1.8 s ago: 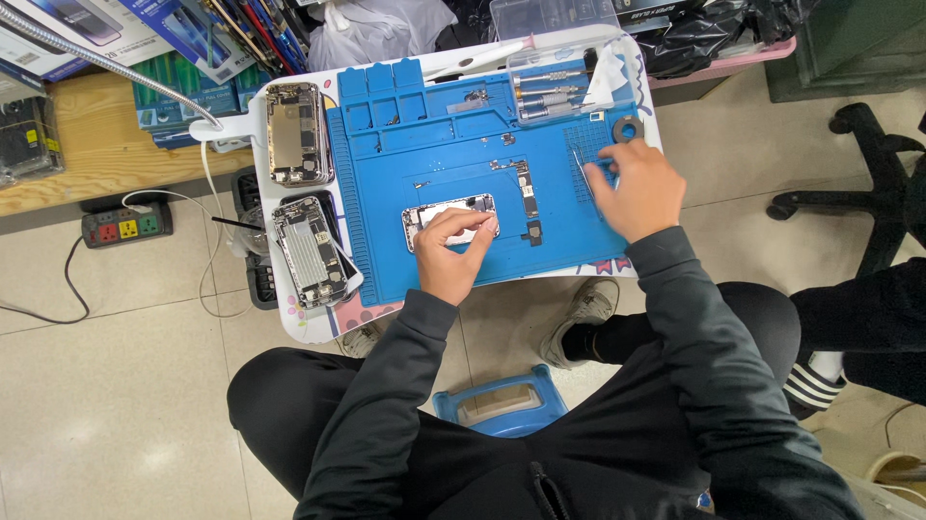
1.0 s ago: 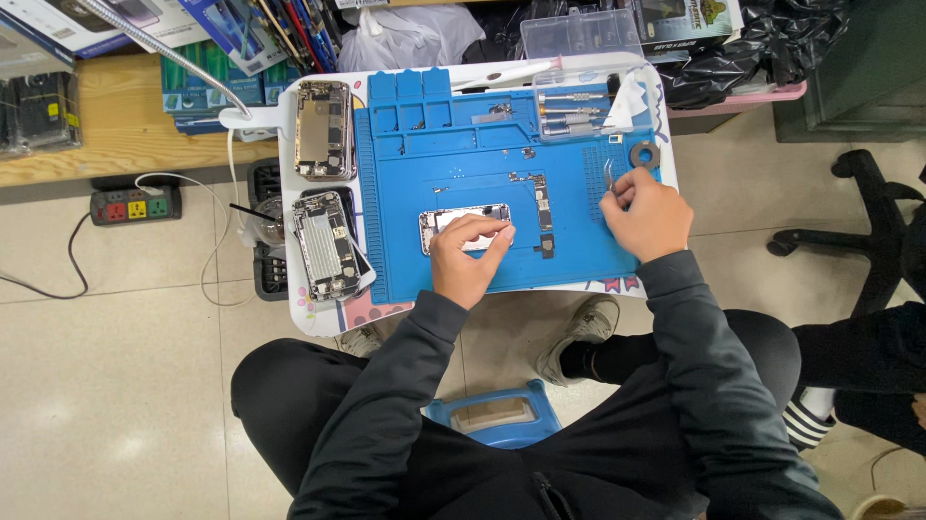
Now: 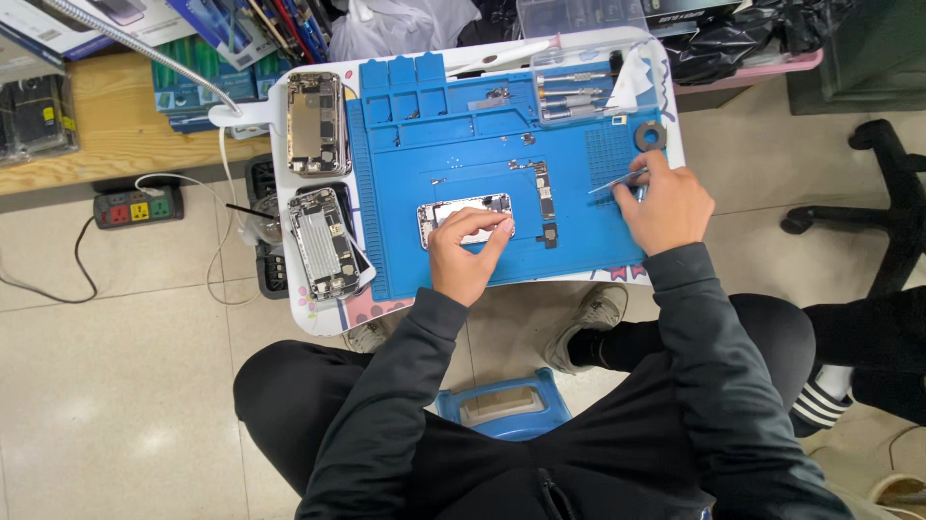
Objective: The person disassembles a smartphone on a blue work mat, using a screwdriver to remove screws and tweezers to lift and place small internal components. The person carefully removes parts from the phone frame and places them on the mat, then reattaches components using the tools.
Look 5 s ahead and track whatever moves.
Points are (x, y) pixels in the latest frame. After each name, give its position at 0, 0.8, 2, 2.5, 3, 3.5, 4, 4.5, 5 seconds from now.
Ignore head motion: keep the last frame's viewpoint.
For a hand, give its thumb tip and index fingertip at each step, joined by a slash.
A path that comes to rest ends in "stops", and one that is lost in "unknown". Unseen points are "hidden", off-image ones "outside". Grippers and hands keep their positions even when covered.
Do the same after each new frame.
curved metal tweezers: (618, 181) (645, 173) (597, 213) (584, 216) (586, 216) (588, 218) (583, 219) (591, 230) (592, 235)
light blue precision screwdriver: (638, 191) (657, 180) (660, 189) stops
left hand: (507, 221)/(511, 219) (509, 222)/(512, 220) (508, 235)/(509, 235) (502, 242)/(506, 242) (503, 238)/(506, 238) (504, 237)/(505, 237) (508, 233)/(510, 230) (515, 233)/(516, 226) (519, 237)/(520, 230)
right hand: (620, 190)/(633, 173) (646, 182)/(658, 169) (572, 214)/(567, 215) (556, 217)/(554, 219) (555, 218)/(554, 214) (555, 220)/(550, 215) (555, 219)/(551, 216) (547, 230)/(549, 224) (550, 232)/(553, 230)

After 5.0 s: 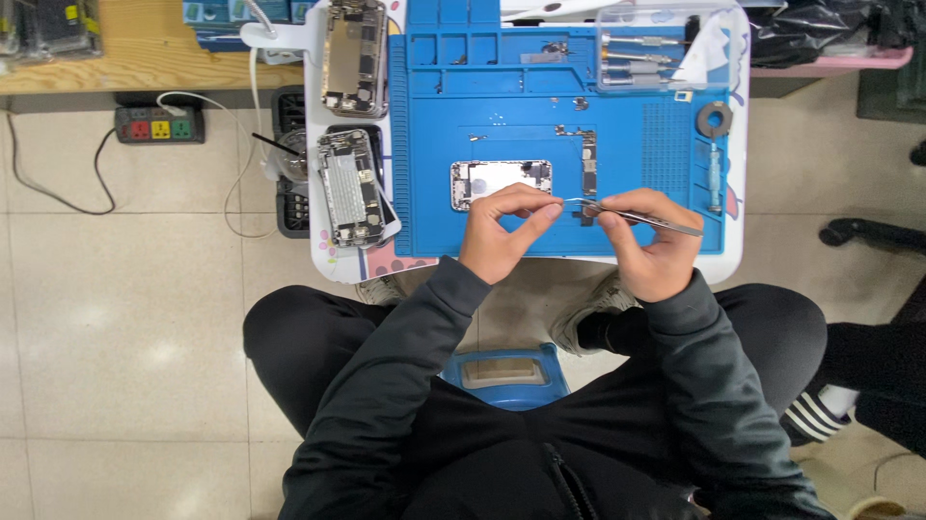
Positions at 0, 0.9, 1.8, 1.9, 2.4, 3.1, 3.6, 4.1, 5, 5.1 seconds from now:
curved metal tweezers: (642, 217) (625, 227) (621, 229) (621, 229) (619, 230) (618, 227) (649, 216) (641, 230) stops
right hand: (597, 207)/(600, 205) (587, 222)/(590, 212) (586, 218)/(579, 218) (586, 219)/(583, 219) (588, 219)/(580, 221) (586, 216)/(578, 215) (609, 202)/(612, 200) (599, 220)/(601, 220) stops

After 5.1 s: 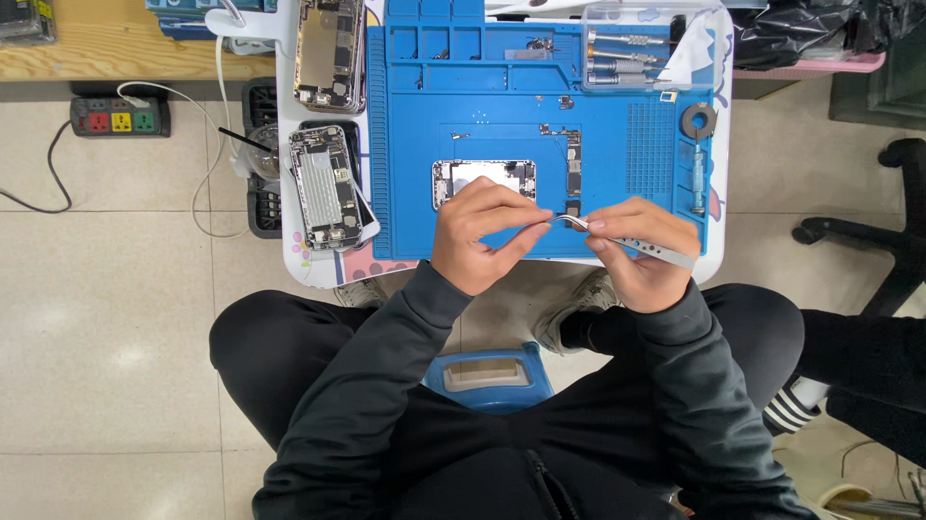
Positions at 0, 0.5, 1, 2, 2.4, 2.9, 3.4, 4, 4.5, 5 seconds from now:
curved metal tweezers: (627, 240) (623, 240) (621, 242) (630, 240) (626, 241) (624, 247) (617, 248) (616, 241) (593, 244) (572, 245)
tiny metal phone part: (556, 218) (556, 219) (555, 218) (555, 224) (554, 224) (556, 220) (554, 219) (550, 217) (545, 236) (527, 235)
left hand: (543, 221)/(552, 219) (548, 224)/(555, 221) (548, 220)/(555, 218) (546, 227)/(552, 227) (546, 226)/(553, 223) (547, 224)/(554, 223) (546, 224)/(553, 222) (546, 225)/(555, 214) (500, 212)/(501, 193) (500, 206)/(502, 192)
right hand: (583, 230)/(588, 232) (580, 233)/(582, 237) (582, 230)/(578, 234) (589, 231)/(589, 235) (585, 233)/(589, 237) (581, 234)/(577, 239) (579, 235)/(574, 238) (578, 227)/(575, 227) (567, 237)/(563, 232) (554, 238)/(548, 234)

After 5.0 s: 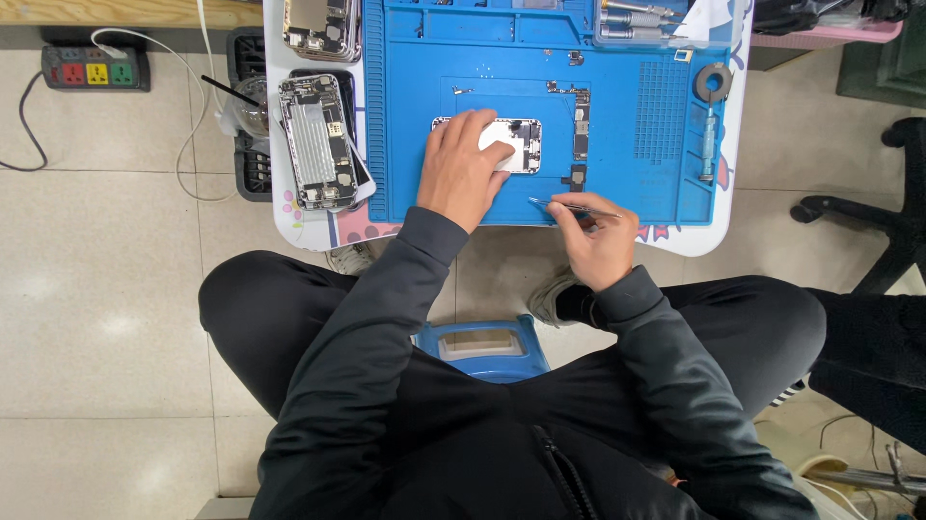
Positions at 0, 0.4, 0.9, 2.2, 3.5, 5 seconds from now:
curved metal tweezers: (579, 209) (573, 211) (575, 212) (651, 123) (654, 113) (654, 113)
light blue precision screwdriver: (710, 143) (710, 143) (710, 143) (710, 143) (627, 142) (570, 140)
left hand: (504, 170)/(507, 154) (505, 172)/(508, 153) (505, 171)/(509, 149) (522, 174)/(528, 151) stops
right hand: (560, 203)/(554, 198) (558, 204)/(551, 199) (555, 207)/(550, 200) (643, 159)/(638, 135) (598, 133)/(604, 131) (563, 133)/(573, 134)

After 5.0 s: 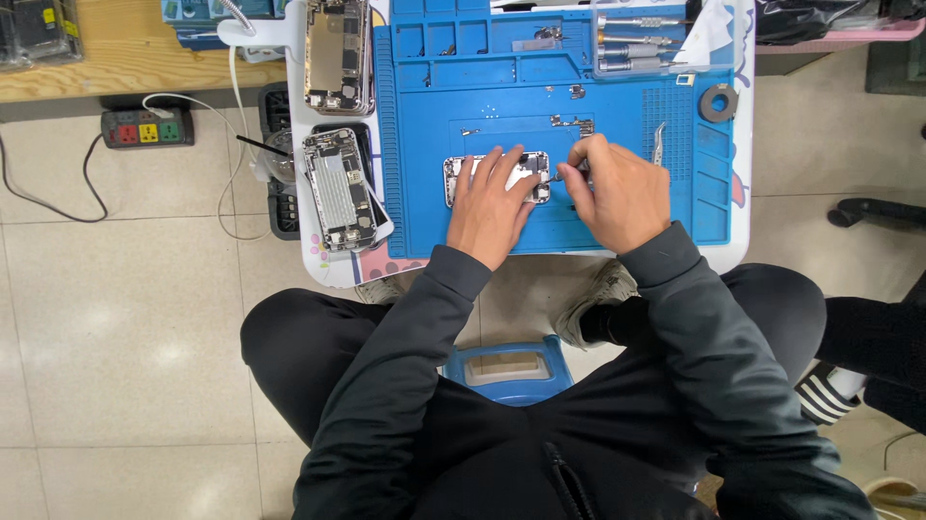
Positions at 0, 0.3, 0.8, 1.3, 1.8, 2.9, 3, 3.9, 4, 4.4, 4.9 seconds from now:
light blue precision screwdriver: (576, 170) (574, 171) (574, 169) (555, 174) (553, 177) (557, 174) (556, 172) (560, 173) (560, 175) (558, 179) (559, 169)
right hand: (568, 165)/(578, 165) (567, 164)/(577, 167) (567, 163)/(577, 165) (550, 167)/(548, 160) (560, 158)/(564, 159) (559, 152)/(556, 146) (560, 156)/(552, 147) (568, 173)/(552, 160) (562, 173)/(552, 161) (559, 177)/(549, 166) (557, 167)/(560, 161)

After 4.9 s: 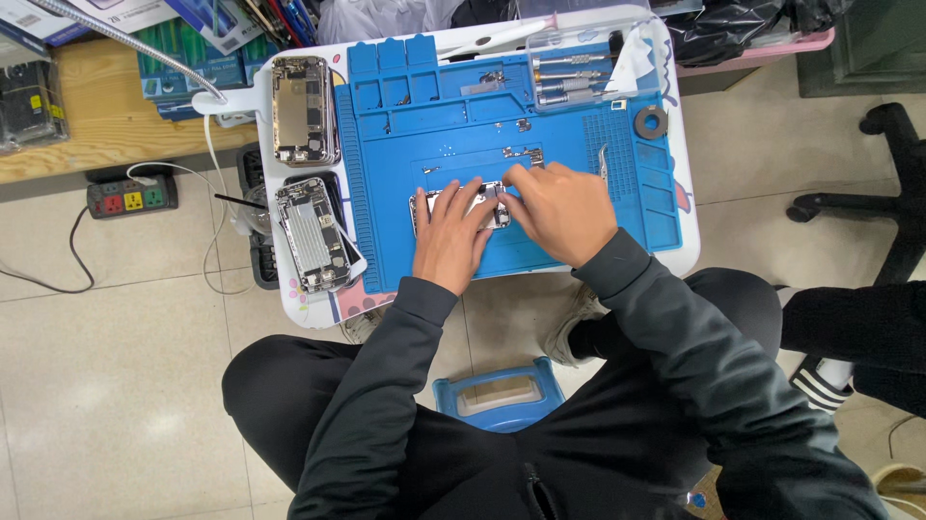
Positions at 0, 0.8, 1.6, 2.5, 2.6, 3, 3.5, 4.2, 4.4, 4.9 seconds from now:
light blue precision screwdriver: (511, 195) (519, 201) (526, 198) (531, 194) (532, 194) (531, 197) (529, 200) (543, 194) (557, 182) (550, 185)
left hand: (489, 227)/(494, 201) (493, 225)/(501, 209) (494, 225)/(497, 209) (478, 225)/(486, 216) (480, 226)/(486, 215) (476, 223)/(487, 216) (484, 228)/(490, 215) (488, 219)/(490, 205) (491, 206)/(488, 195) (495, 201)/(501, 184)
right hand: (510, 193)/(513, 188) (520, 202)/(517, 194) (524, 194)/(521, 185) (521, 197)/(518, 178) (525, 198)/(522, 181) (528, 203)/(522, 186) (531, 208)/(520, 196) (535, 200)/(531, 184) (534, 182)/(546, 170) (529, 175)/(542, 180)

